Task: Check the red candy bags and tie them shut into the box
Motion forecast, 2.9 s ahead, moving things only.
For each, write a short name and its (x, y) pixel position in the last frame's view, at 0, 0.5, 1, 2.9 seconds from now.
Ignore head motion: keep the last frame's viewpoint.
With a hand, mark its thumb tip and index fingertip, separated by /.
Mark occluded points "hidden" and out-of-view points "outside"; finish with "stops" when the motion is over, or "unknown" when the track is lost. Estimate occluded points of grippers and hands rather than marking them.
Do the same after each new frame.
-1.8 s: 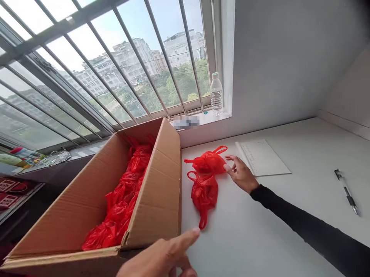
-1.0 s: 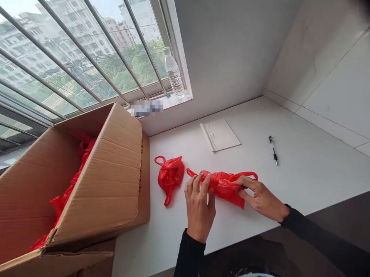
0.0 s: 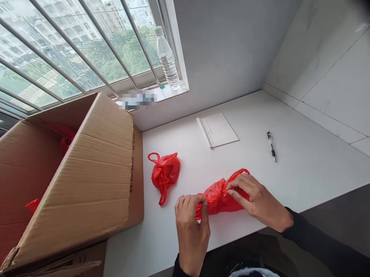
red plastic candy bag: (220, 198) (224, 195) (220, 197) (224, 209)
left hand: (203, 203)/(207, 205) (199, 195)/(201, 198) (198, 195)/(200, 195) (222, 211)/(199, 192)
right hand: (232, 190)/(231, 194) (244, 183)/(242, 186) (239, 181)/(238, 183) (230, 193)/(225, 195)

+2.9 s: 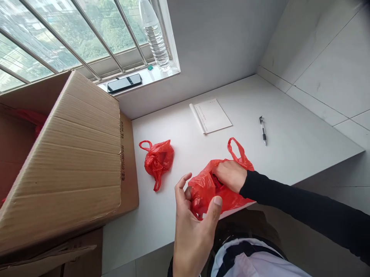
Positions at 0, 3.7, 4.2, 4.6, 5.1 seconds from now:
red plastic candy bag: (215, 189) (217, 193) (217, 193) (218, 194) (219, 196)
left hand: (213, 190)/(191, 175) (187, 185)/(193, 180) (189, 184)/(194, 177) stops
right hand: (221, 176)/(217, 178) (202, 202)/(199, 196) unknown

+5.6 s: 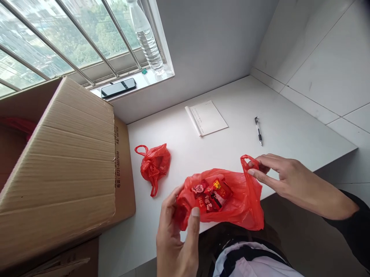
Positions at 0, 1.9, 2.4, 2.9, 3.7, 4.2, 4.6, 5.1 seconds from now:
red plastic candy bag: (221, 199) (226, 189) (219, 202) (225, 206) (213, 203) (223, 197) (213, 196) (211, 198)
right hand: (252, 169)/(250, 172) (249, 222)/(234, 209) (235, 260)/(201, 228) (233, 209)/(227, 203) (215, 190)/(206, 194) (215, 180)/(212, 184) (226, 166)/(227, 170) (225, 161)/(223, 168)

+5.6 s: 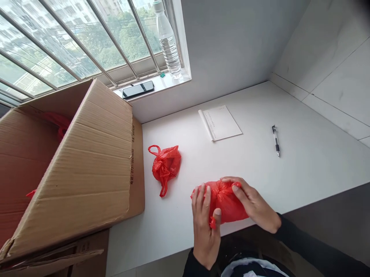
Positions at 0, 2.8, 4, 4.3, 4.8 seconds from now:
red plastic candy bag: (223, 202) (208, 229) (199, 201) (199, 202) (200, 205)
left hand: (214, 209)/(208, 189) (199, 218)/(201, 202) (189, 203)/(190, 206) (192, 204)/(189, 195) (188, 204)/(189, 201)
right hand: (232, 187)/(223, 183) (208, 214)/(200, 196) (211, 192)/(214, 196) (214, 192)/(211, 188) (213, 191)/(219, 194)

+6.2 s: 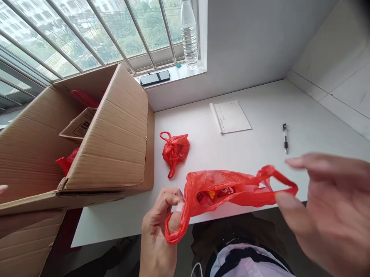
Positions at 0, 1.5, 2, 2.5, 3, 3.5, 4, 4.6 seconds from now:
red plastic candy bag: (223, 192) (221, 208) (241, 200) (223, 192) (215, 187) (217, 186) (212, 188) (210, 180)
left hand: (182, 204)/(184, 211) (226, 216)/(216, 183) (215, 199)/(220, 207) (196, 184)/(208, 198) (223, 175)/(227, 187) (207, 160)/(213, 169) (212, 178)/(215, 171) (205, 171)/(208, 163)
right hand: (263, 193)/(274, 169) (215, 205)/(217, 214) unknown

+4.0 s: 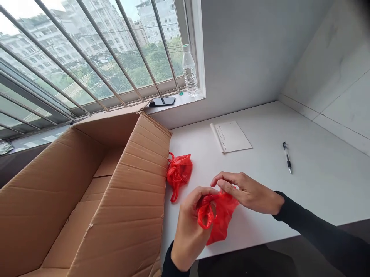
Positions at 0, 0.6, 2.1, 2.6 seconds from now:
red plastic candy bag: (220, 215) (218, 207) (195, 171) (195, 169)
black and clear pen: (287, 157) (287, 157) (284, 154) (247, 139)
left hand: (219, 205)/(222, 196) (212, 196)/(214, 188) (192, 174)/(184, 163) (230, 163)/(233, 159)
right hand: (217, 183)/(210, 189) (214, 188)/(211, 192) (281, 155)/(279, 149) (248, 150)/(249, 141)

